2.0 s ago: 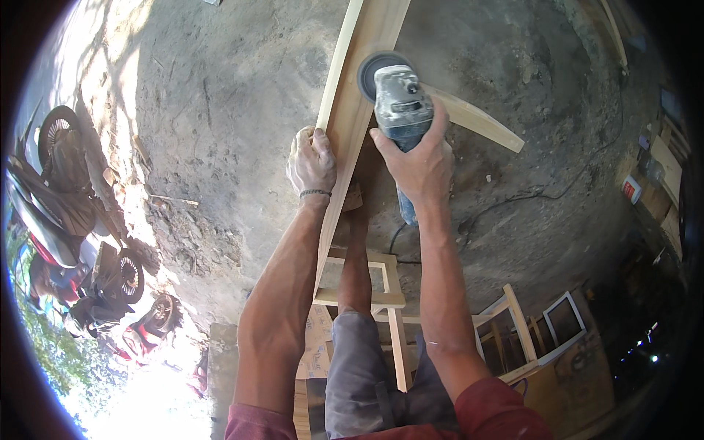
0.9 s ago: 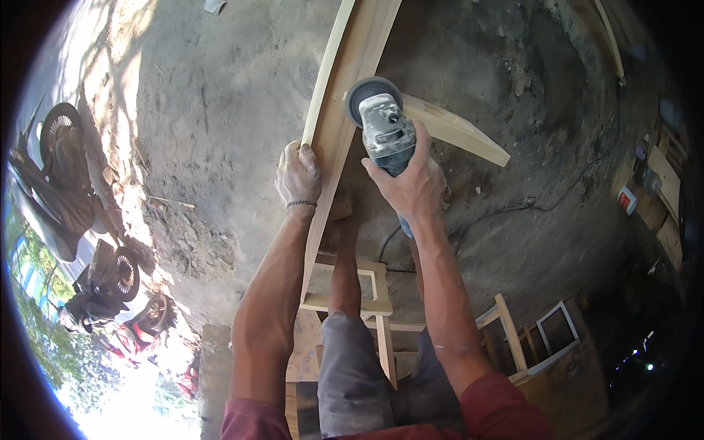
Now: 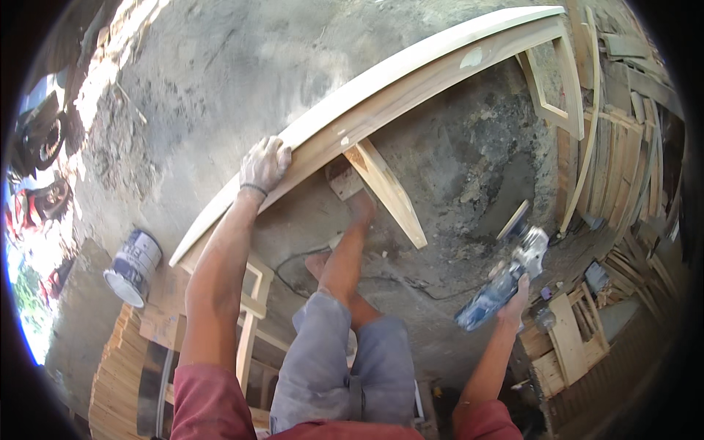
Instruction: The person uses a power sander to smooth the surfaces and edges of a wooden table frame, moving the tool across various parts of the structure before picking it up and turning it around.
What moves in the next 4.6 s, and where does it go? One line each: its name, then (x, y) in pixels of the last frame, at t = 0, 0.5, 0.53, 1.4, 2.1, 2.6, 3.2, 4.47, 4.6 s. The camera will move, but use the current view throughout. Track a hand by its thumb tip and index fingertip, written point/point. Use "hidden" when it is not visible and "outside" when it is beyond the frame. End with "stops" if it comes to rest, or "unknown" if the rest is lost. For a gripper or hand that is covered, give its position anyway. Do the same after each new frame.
blue and silver power sander: (509, 277) (459, 174) (448, 171) (438, 141) (386, 163) (463, 121) (520, 94) (496, 96) (504, 92)
left hand: (288, 144)/(279, 142) (309, 164)/(301, 156) (325, 171)/(320, 164) (443, 141)/(435, 145) (381, 166)/(382, 150) (472, 119)/(460, 124) (534, 93)/(514, 101) (513, 99)/(497, 102) (522, 95)/(504, 99)
right hand: (520, 271)/(513, 254) (453, 198)/(465, 142) (445, 195)/(456, 140) (434, 157)/(446, 110) (390, 180)/(390, 130) (460, 139)/(471, 96) (515, 107)/(530, 77) (500, 110)/(505, 76) (508, 106)/(513, 73)

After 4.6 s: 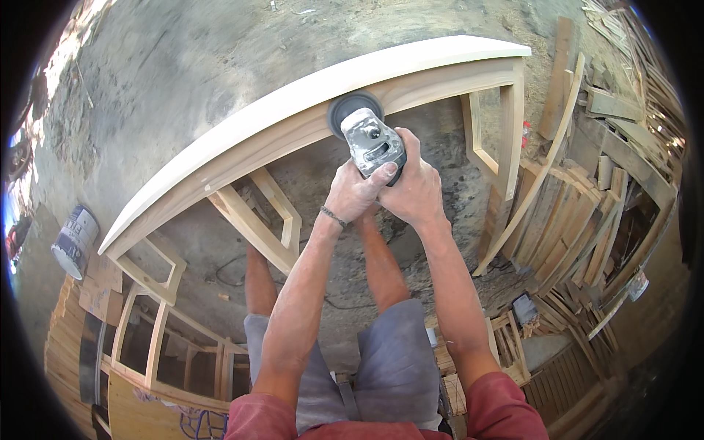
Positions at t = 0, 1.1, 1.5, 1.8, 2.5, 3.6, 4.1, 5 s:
blue and silver power sander: (378, 154) (501, 124) (437, 138) (456, 127) (513, 116) (507, 126) (368, 158) (400, 155)
left hand: (393, 165)/(387, 156) (503, 130)/(475, 133) (271, 80)/(271, 87) (282, 88)/(280, 97) (279, 94)/(279, 97) (291, 90)/(289, 93) (187, 143)/(194, 138) (188, 180)/(180, 166)
right hand: (377, 172)/(400, 130) (485, 127)/(514, 110) (431, 158)/(462, 116) (446, 148)/(478, 108) (498, 125)/(526, 99) (489, 128)/(518, 116) (357, 177)/(395, 135) (375, 169)/(419, 137)

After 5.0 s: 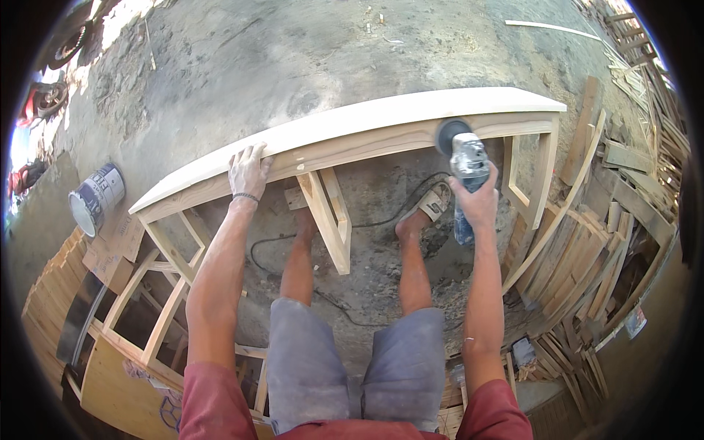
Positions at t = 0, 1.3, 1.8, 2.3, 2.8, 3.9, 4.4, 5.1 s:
blue and silver power sander: (471, 173) (370, 213) (360, 206) (352, 179) (363, 220) (350, 176) (345, 172) (352, 192)
left hand: (270, 158)/(264, 144) (313, 230)/(317, 226) stops
right hand: (452, 180)/(485, 161) (376, 226)/(366, 194) (357, 219)/(340, 195) (345, 193)/(337, 161) (354, 232)/(338, 211) (344, 190)/(338, 157) (332, 182)/(325, 147) (344, 206)/(338, 175)

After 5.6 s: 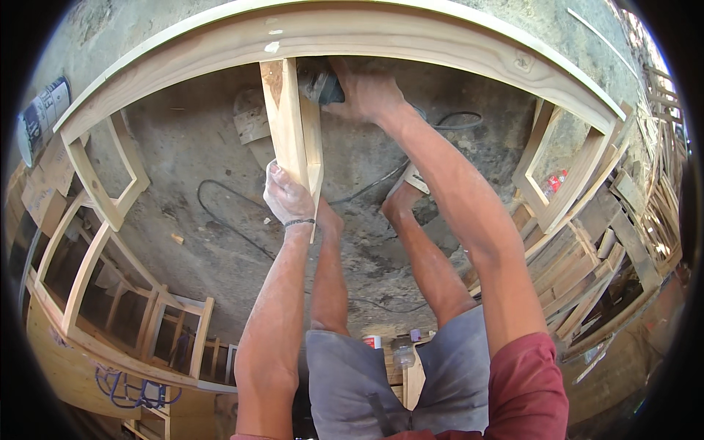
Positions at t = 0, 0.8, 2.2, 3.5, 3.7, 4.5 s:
blue and silver power sander: (343, 93) (348, 169) (350, 171) (384, 161) (424, 178) (497, 252)
left hand: (273, 164)/(284, 161) (273, 162)/(285, 163) (271, 162)/(285, 162) (282, 162)/(287, 158) (284, 161)/(288, 158) (290, 151)/(297, 151)
right hand: (326, 104)/(330, 51) (334, 188)/(328, 144) (342, 189)/(333, 148) (376, 176)/(386, 129) (411, 193)/(426, 139) (499, 247)/(507, 198)

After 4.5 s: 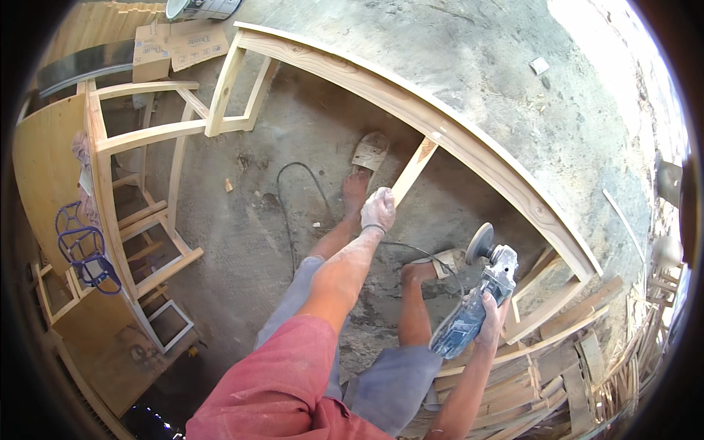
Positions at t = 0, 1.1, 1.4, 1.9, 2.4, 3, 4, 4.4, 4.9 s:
blue and silver power sander: (481, 302) (366, 401) (351, 394) (376, 413) (356, 391) (356, 376) (395, 384) (440, 419) (471, 432)
long narrow wooden table frame: (438, 130) (438, 130) (438, 130) (438, 130) (438, 130) (441, 117) (473, 135) (547, 122) (501, 174)
left hand: (389, 191)/(388, 194) (363, 189)/(360, 194) (282, 202)/(281, 206) (264, 276)/(263, 274) (290, 187)/(292, 188) (422, 104)/(372, 135) (413, 98)/(403, 110) (436, 48)/(414, 57) (367, 134)/(379, 124)
right hand: (485, 294)/(497, 277) (408, 390)/(395, 370) (401, 383)/(376, 364) (420, 402)/(392, 383) (392, 380)/(366, 366) (372, 384)/(360, 354) (395, 381)/(383, 360) (432, 406)/(422, 386) (458, 427)/(446, 407)

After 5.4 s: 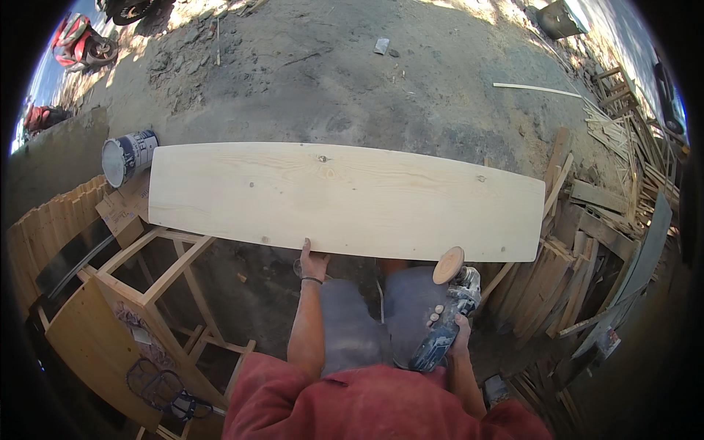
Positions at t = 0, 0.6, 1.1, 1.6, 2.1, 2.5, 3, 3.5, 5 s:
blue and silver power sander: (449, 317) (317, 375) (187, 397) (152, 350) (157, 336) (153, 336) (149, 338) hidden hidden
long narrow wooden table frame: (336, 200) (187, 345) (187, 345) (187, 345) (187, 345) (187, 345) (187, 345) (328, 264) (406, 239)
left hand: (304, 238)/(314, 231) (306, 308)/(321, 289) (217, 394)/(212, 383) (174, 351)/(168, 353) (179, 334)/(169, 341) (176, 336)/(164, 342) (183, 324)/(163, 325) (256, 256)/(269, 264) (247, 172)/(266, 174)
right hand: (459, 314)/(441, 308) (345, 351)/(342, 341) (214, 379)/(204, 356) (330, 274)/(346, 260) (307, 304)/(323, 293) (320, 340)/(332, 330) (357, 349)/(368, 345) (388, 219)/(401, 207) (441, 204)/(444, 210)

